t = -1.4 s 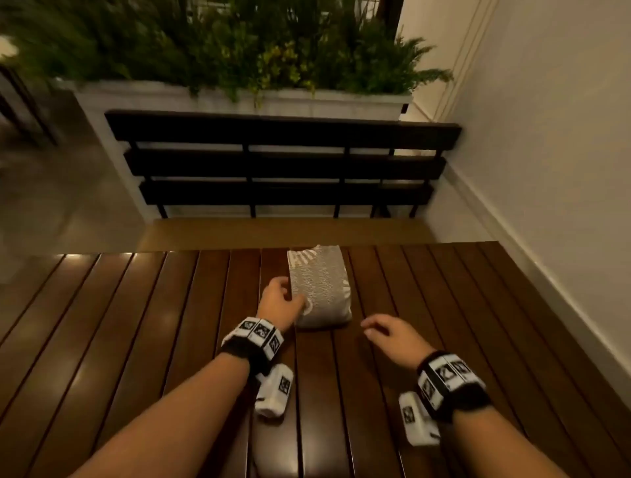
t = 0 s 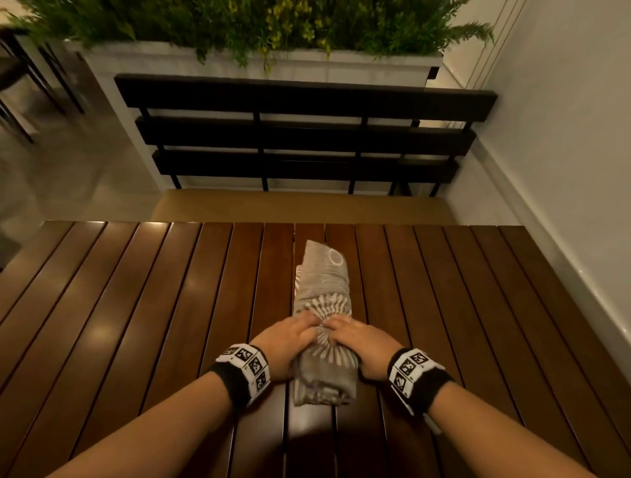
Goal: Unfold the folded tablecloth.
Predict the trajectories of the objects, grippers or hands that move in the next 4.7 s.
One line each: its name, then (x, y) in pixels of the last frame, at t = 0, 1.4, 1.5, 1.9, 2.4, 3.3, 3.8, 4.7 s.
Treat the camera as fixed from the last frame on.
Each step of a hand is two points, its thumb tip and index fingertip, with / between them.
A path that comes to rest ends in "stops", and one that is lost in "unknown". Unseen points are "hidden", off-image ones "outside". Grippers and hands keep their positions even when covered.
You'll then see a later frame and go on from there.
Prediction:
gray tablecloth with sunburst pattern: (324, 323) (347, 326) (351, 327) (351, 328) (327, 328) (298, 308) (333, 317) (330, 321)
left hand: (311, 366)/(320, 336) (387, 377)/(376, 349) (388, 403)/(388, 370) (379, 397)/(383, 376) (340, 379)/(311, 337) (341, 336)/(329, 313) (400, 375)/(395, 335) (298, 366)/(289, 319)
right hand: (345, 362)/(322, 335) (373, 293)/(358, 265) (383, 311)/(376, 279) (379, 331)/(377, 296) (320, 313)/(341, 289) (317, 267)/(319, 255) (407, 296)/(412, 274) (316, 279)/(326, 285)

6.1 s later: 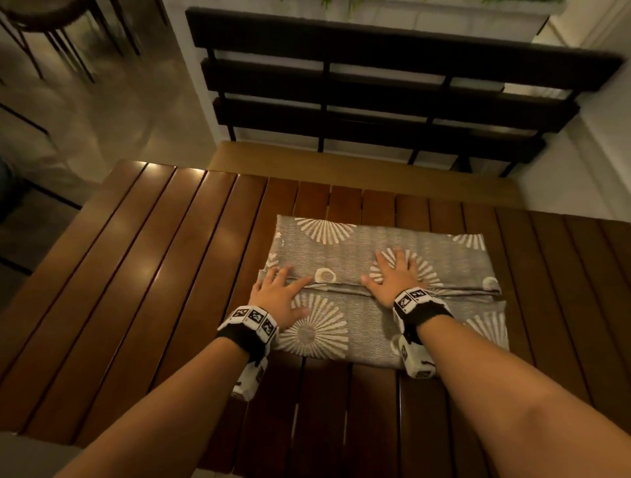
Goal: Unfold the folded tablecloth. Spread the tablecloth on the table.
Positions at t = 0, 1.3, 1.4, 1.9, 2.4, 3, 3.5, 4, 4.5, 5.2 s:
gray tablecloth with sunburst pattern: (380, 294) (373, 320) (372, 303) (372, 293) (373, 291) (379, 273) (380, 332) (373, 351) (366, 369) (357, 364)
left hand: (309, 309)/(311, 276) (310, 211)/(317, 209) (307, 181)/(316, 185) (330, 313)/(336, 263) (322, 326)/(319, 302) (327, 316)/(331, 305) (311, 475)/(333, 437) (335, 466)/(337, 394) (407, 432)/(364, 395) (409, 469)/(400, 452)
right hand: (361, 277)/(376, 251) (468, 223)/(463, 223) (471, 215)/(464, 205) (402, 296)/(412, 251) (418, 347)/(413, 309) (429, 332)/(418, 312) outside/(405, 412) (411, 464)/(404, 397) (401, 335)/(401, 337) (381, 301)/(381, 288)

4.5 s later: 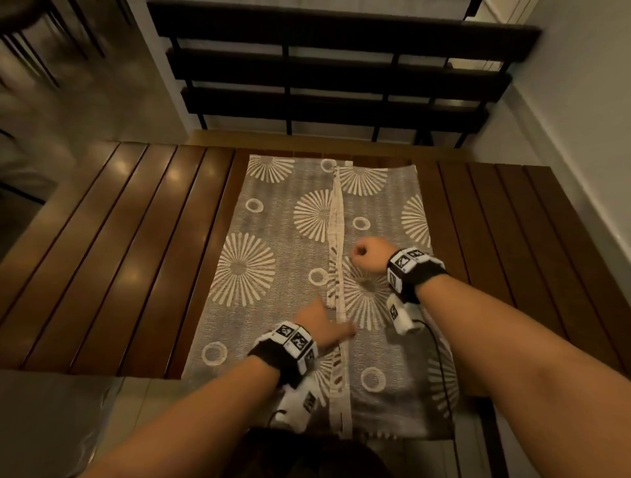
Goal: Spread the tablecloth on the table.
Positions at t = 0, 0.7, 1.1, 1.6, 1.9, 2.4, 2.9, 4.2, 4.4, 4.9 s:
gray tablecloth with sunburst pattern: (325, 286) (317, 283) (321, 276) (343, 281) (396, 289) (409, 280) (406, 278) (393, 276) (375, 274) (370, 272)
left hand: (359, 325)/(326, 311) (362, 356)/(357, 348) (375, 362)/(355, 367) (437, 383)/(433, 347) (561, 392)/(555, 352) (504, 322)/(481, 288) (501, 331)/(470, 285) (388, 349)/(354, 296) (347, 341)/(355, 292) (311, 348)/(305, 326)
right hand: (355, 259)/(356, 263) (339, 237)/(339, 228) (363, 213)/(364, 208) (413, 200)/(409, 194) (499, 197)/(492, 198) (510, 234)/(504, 215) (544, 301)/(528, 266) (367, 226)/(370, 214) (333, 219)/(363, 196) (332, 214)/(338, 218)

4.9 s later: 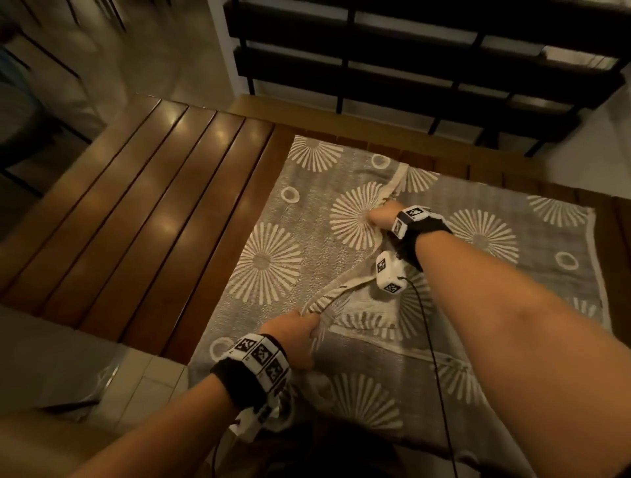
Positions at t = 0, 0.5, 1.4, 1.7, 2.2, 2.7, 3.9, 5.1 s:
gray tablecloth with sunburst pattern: (394, 296) (339, 279) (255, 250) (247, 246) (245, 248) (258, 218) (238, 220) (283, 261)
left hand: (312, 364)/(311, 336) (206, 277)/(185, 287) (187, 242)/(181, 205) (152, 234)/(147, 200) (158, 237)/(153, 210) (157, 239)/(151, 214) (160, 237)/(153, 209) (175, 278)/(201, 236)
right hand: (365, 219)/(372, 223) (267, 163)/(265, 165) (189, 211)/(189, 205) (191, 210)/(184, 211) (169, 210)/(170, 200) (172, 226)/(163, 212) (157, 172)/(162, 155) (302, 269)/(332, 244)

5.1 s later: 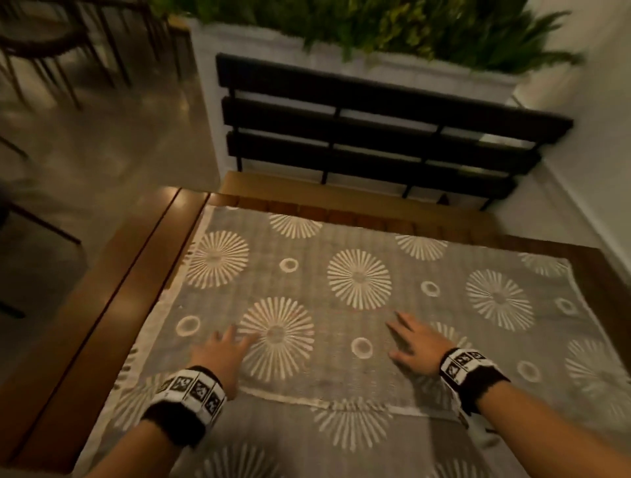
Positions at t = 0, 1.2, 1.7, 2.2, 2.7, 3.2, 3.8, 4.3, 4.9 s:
gray tablecloth with sunburst pattern: (355, 345) (418, 340) (412, 340) (422, 351) (431, 355) (434, 355) (433, 352) (419, 341) (261, 329)
left hand: (241, 383)/(260, 330) (409, 349)/(381, 292) (404, 326)/(379, 321) (388, 344)/(362, 299) (397, 356)/(370, 309) (404, 357)/(379, 314) (475, 408)/(473, 399) (304, 410)/(319, 372) (72, 430)/(104, 368)
right hand: (385, 353)/(386, 318) (461, 366)/(446, 306) (433, 300)/(436, 274) (434, 316)/(442, 287) (444, 327)/(451, 295) (448, 324)/(455, 294) (453, 275)/(449, 254) (385, 225)/(374, 210) (206, 221)/(201, 196)

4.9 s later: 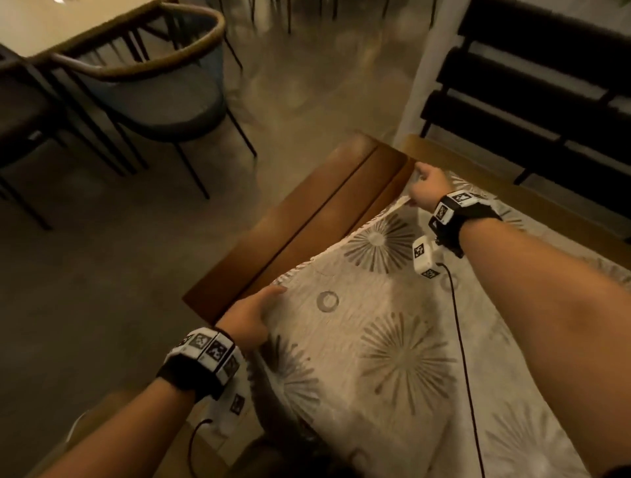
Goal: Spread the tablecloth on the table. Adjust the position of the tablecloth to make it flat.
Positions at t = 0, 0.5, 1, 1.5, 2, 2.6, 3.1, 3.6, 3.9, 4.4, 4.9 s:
gray tablecloth with sunburst pattern: (434, 335) (375, 284) (373, 285) (395, 293) (426, 292) (432, 277) (428, 283) (433, 288) (444, 299) (468, 335) (510, 373)
left hand: (256, 329)/(286, 290) (201, 299)/(197, 283) (167, 295)/(176, 287) (222, 252)/(223, 236) (357, 195)/(363, 189) (375, 150)/(374, 149) (362, 134)/(351, 135) (347, 121)/(338, 130) (364, 134)/(354, 121) (474, 222)/(474, 215) outside/(618, 335)
right hand: (414, 192)/(416, 162) (314, 209)/(317, 181) (316, 212)/(315, 182) (359, 200)/(374, 181) (403, 225)/(434, 199) (399, 222)/(435, 201) (397, 221)/(436, 201) (397, 222)/(432, 200) (424, 233)/(452, 217) (540, 345)/(555, 334) outside/(545, 472)

